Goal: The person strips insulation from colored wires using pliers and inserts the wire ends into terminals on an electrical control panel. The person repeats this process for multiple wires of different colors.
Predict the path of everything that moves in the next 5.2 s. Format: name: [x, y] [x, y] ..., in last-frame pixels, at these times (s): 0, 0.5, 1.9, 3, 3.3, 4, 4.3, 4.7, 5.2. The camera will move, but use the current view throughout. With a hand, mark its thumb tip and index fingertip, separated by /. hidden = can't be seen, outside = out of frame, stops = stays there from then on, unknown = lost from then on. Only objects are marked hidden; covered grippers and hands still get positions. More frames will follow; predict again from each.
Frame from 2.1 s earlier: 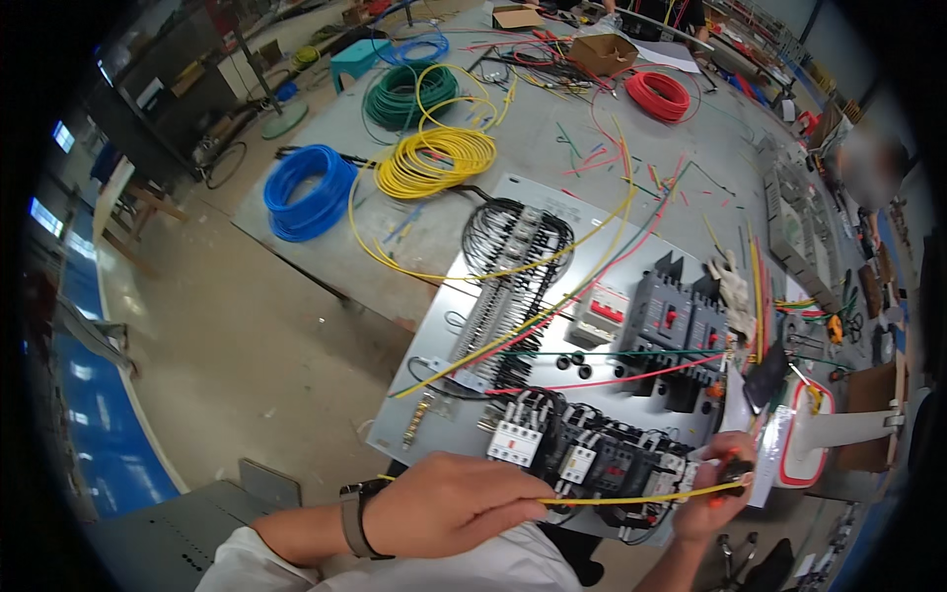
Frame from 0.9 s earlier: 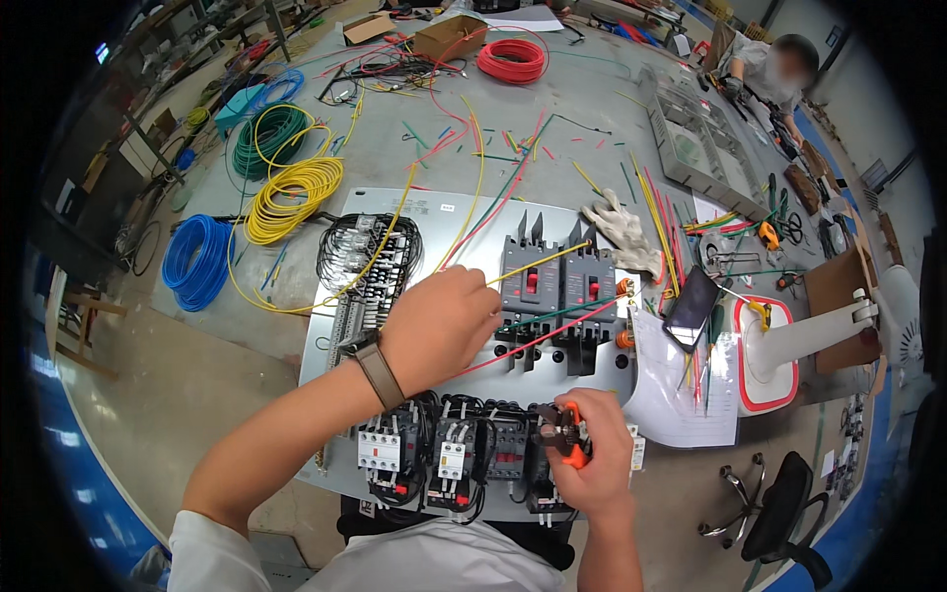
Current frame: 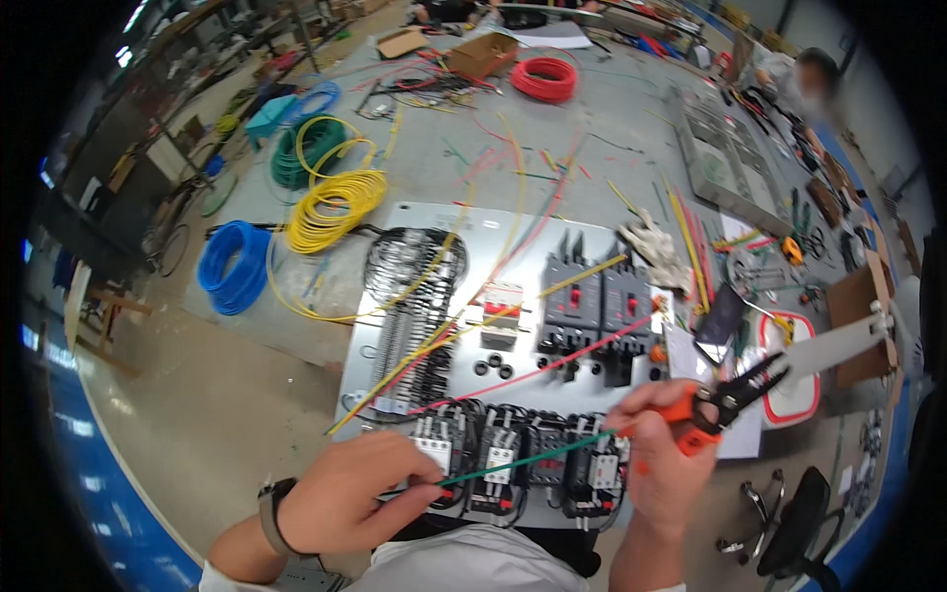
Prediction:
orange-handled wire stripper pliers: [710, 410] [688, 446] [597, 505] [585, 529] [568, 560] [586, 541] [576, 547] [577, 548] [618, 513]
cut green wire: [471, 475] [472, 493] [537, 497] [558, 528] [415, 429] [375, 458] [386, 466] [388, 470] [398, 548]
left hand: [431, 492]/[431, 483] [447, 509]/[449, 490] [518, 501]/[526, 486] [509, 532]/[514, 502] [499, 559]/[512, 525] [498, 563]/[527, 535] [506, 573]/[539, 544] [509, 577]/[542, 546] [550, 577]/[564, 537]
right hand: [640, 421]/[659, 396] [601, 461]/[632, 437] [577, 517]/[587, 485] [551, 542]/[560, 516] [541, 576]/[532, 547] [553, 568]/[548, 535] [545, 575]/[538, 541] [544, 574]/[538, 543] [581, 486]/[600, 483]

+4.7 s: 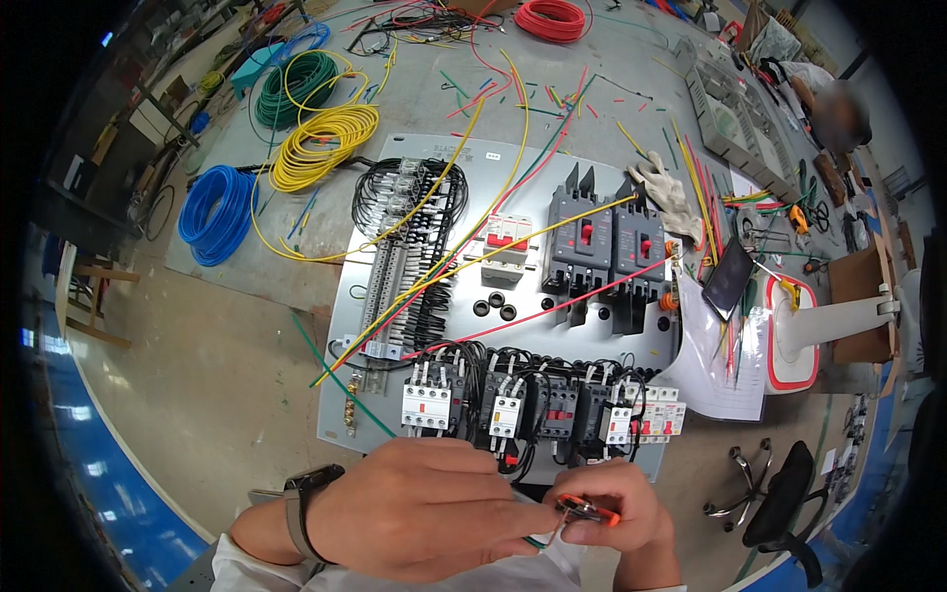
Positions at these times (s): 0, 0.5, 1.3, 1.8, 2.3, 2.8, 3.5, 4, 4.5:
orange-handled wire stripper pliers: [589, 511] [632, 472] [622, 475] [633, 472] [635, 471] [637, 478] stops
cut green wire: [380, 425] [388, 515] [392, 487] [406, 481] stops
left hand: [522, 550]/[563, 515] [570, 550]/[587, 504] [572, 528]/[590, 492] [581, 527]/[598, 499] [581, 523]/[601, 495] [573, 524]/[593, 499] [579, 518]/[592, 496] [576, 512]/[592, 488] [571, 518]/[598, 495]
right hand: [554, 540]/[547, 506] [593, 442]/[615, 439] [591, 466]/[601, 454] [594, 465]/[608, 450] [603, 461]/[613, 440] [605, 469]/[618, 446] [606, 463]/[618, 441] [596, 477]/[607, 453] [599, 462]/[616, 445]

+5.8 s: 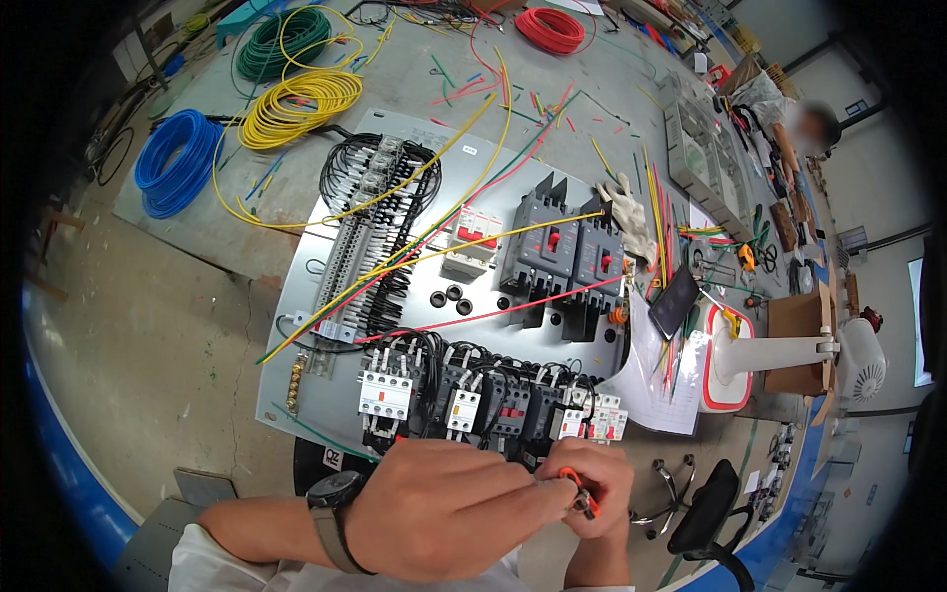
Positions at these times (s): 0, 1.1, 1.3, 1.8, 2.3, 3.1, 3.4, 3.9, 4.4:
orange-handled wire stripper pliers: [582, 496] [592, 450] [626, 417] [569, 400] [564, 397] [575, 395] [613, 407] [691, 410] [673, 419]
cut green wire: [364, 456] [488, 481] [450, 444] [513, 236] [510, 227] [464, 236] stops
cut red wire: [491, 314] [491, 314] [491, 314] [491, 314] [491, 314] [500, 312] [504, 305] [410, 427] [406, 451]
left hand: [531, 507]/[562, 488] [501, 494]/[516, 470] [404, 455]/[415, 445] [509, 237]/[505, 232] [518, 258]/[508, 248] [509, 322]/[493, 308] [519, 320]/[506, 311] [400, 446]/[400, 441] [418, 474]/[417, 447]
right hand: [543, 496]/[543, 470] [562, 450]/[576, 416] [593, 424]/[608, 389] [552, 408]/[579, 368] [550, 408]/[576, 367] [554, 401]/[579, 369] [591, 388]/[608, 370] [625, 412]/[649, 395] [595, 420]/[623, 404]

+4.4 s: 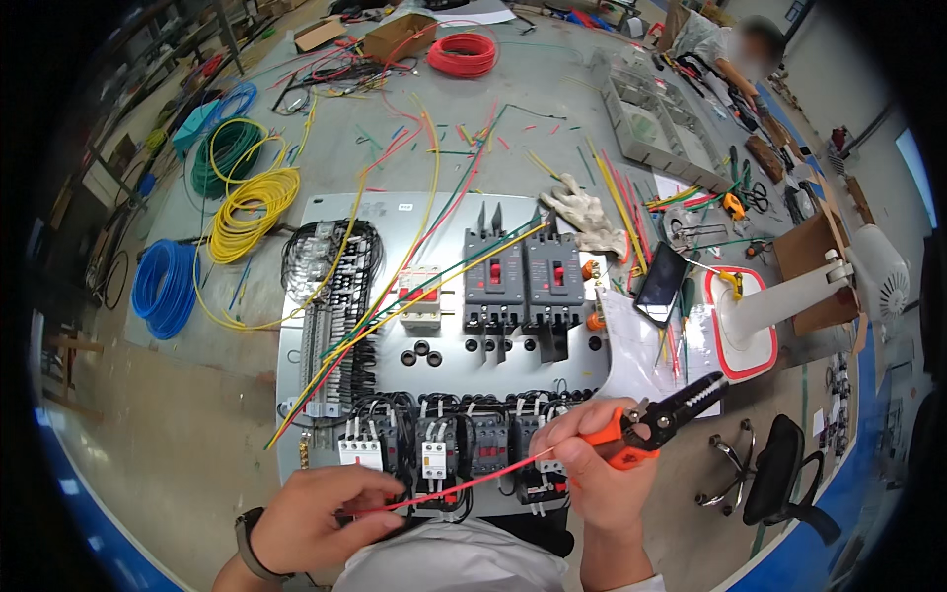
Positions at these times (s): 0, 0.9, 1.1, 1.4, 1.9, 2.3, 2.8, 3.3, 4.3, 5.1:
orange-handled wire stripper pliers: [648, 428] [617, 470] [621, 471] [603, 456] [538, 489] [539, 493] [544, 494] [536, 504] [534, 530] [521, 543]
cut red wire: [416, 500] [498, 494] [499, 491] [505, 481] [498, 482] [510, 485] [519, 487] [524, 498] [291, 477] [313, 490]
left hand: [402, 521]/[397, 498] [476, 502]/[475, 496] [478, 499]/[475, 490] [468, 490]/[479, 475] [443, 495]/[454, 479] [444, 501]/[450, 486] [444, 507]/[449, 490] [445, 525]/[440, 498] [427, 572]/[432, 548] [447, 588]/[460, 558]
right hand: [559, 447]/[585, 426] [515, 477]/[549, 457] [517, 477]/[553, 455] [529, 472]/[546, 431] [518, 498]/[522, 463] [517, 499]/[517, 465] [513, 501]/[516, 469] [503, 514]/[510, 488] [506, 560]/[493, 528] [497, 571]/[477, 548]

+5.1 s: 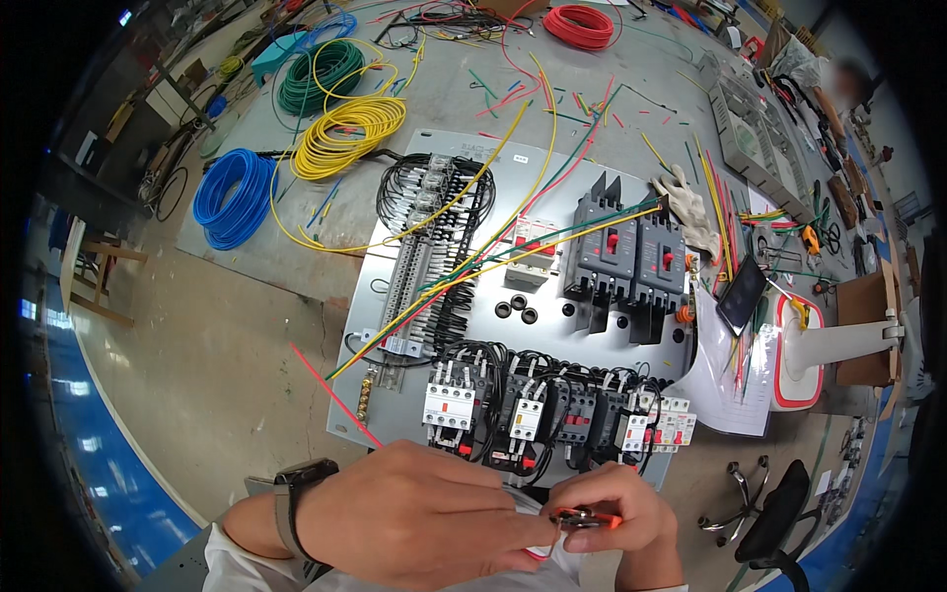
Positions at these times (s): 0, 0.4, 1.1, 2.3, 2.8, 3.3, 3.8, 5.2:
orange-handled wire stripper pliers: [587, 519] [599, 500] [621, 483] [628, 492] [630, 483] [635, 480] [630, 486] [636, 478]
cut red wire: [367, 432] [370, 468] [397, 483] [418, 471] [418, 463] [414, 459] [416, 469] [416, 473]
left hand: [531, 560]/[561, 528] [545, 558]/[567, 521] [580, 542]/[593, 509] [588, 543]/[604, 523] [589, 531]/[600, 515] [586, 526]/[598, 511] [592, 514]/[600, 495] [591, 518]/[601, 493]
right hand: [557, 546]/[542, 519] [560, 489]/[578, 478] [591, 465]/[604, 457] [583, 484]/[597, 464] [590, 462]/[606, 447] [597, 454]/[613, 444] [593, 469]/[607, 449] [592, 464]/[618, 435]

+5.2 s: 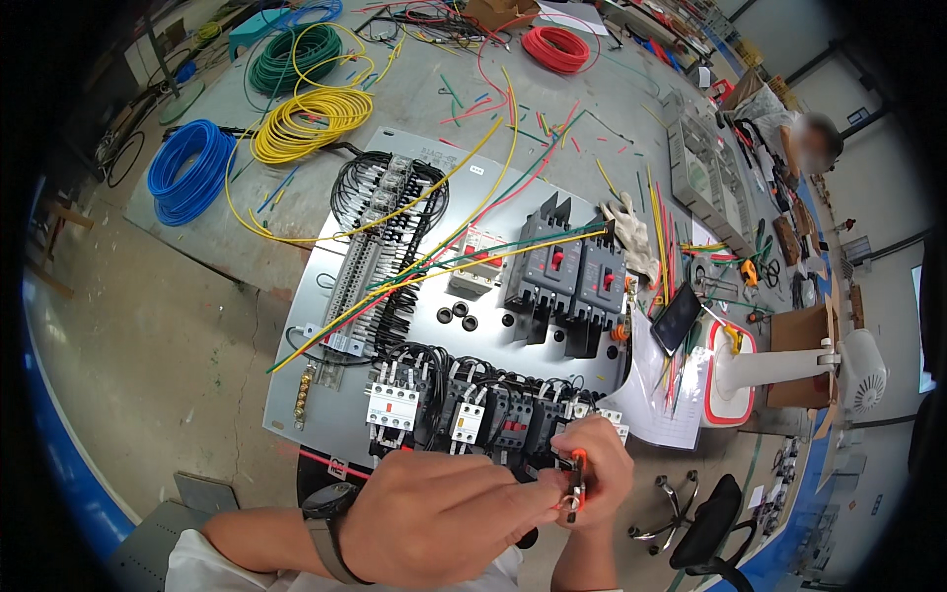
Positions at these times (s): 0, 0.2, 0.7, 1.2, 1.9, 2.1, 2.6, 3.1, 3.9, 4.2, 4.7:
orange-handled wire stripper pliers: [577, 481] [579, 486] [575, 491] [574, 488] [615, 474] [688, 440] [676, 391] [625, 420] [603, 420] [598, 420] [592, 409]
cut red wire: [358, 474] [359, 466] [359, 462] [358, 460] [497, 470] [443, 451] [467, 394] [467, 277] [503, 302] stops
bunch of yellow, green and red wires: [454, 232] [454, 232] [454, 232] [454, 232] [454, 232] [454, 232] [454, 232] [454, 232] [454, 232] [442, 242] [423, 189]
left hand: [541, 516]/[551, 491] [539, 520]/[554, 497] [535, 524]/[549, 505] [536, 523]/[549, 504] [504, 497]/[505, 485] [428, 474]/[426, 465] [361, 413]/[357, 409] [447, 299]/[438, 297] [386, 260]/[371, 263] [412, 278]/[386, 278] [387, 235]/[376, 239]
right hand: [533, 467]/[558, 440] [538, 485]/[552, 444] [550, 484]/[549, 453] [543, 484]/[551, 452] [541, 481]/[558, 468] [622, 441]/[639, 432] [642, 388]/[649, 382] [596, 418]/[607, 404] [578, 419]/[593, 400] [575, 418]/[590, 398] [573, 413]/[594, 390]

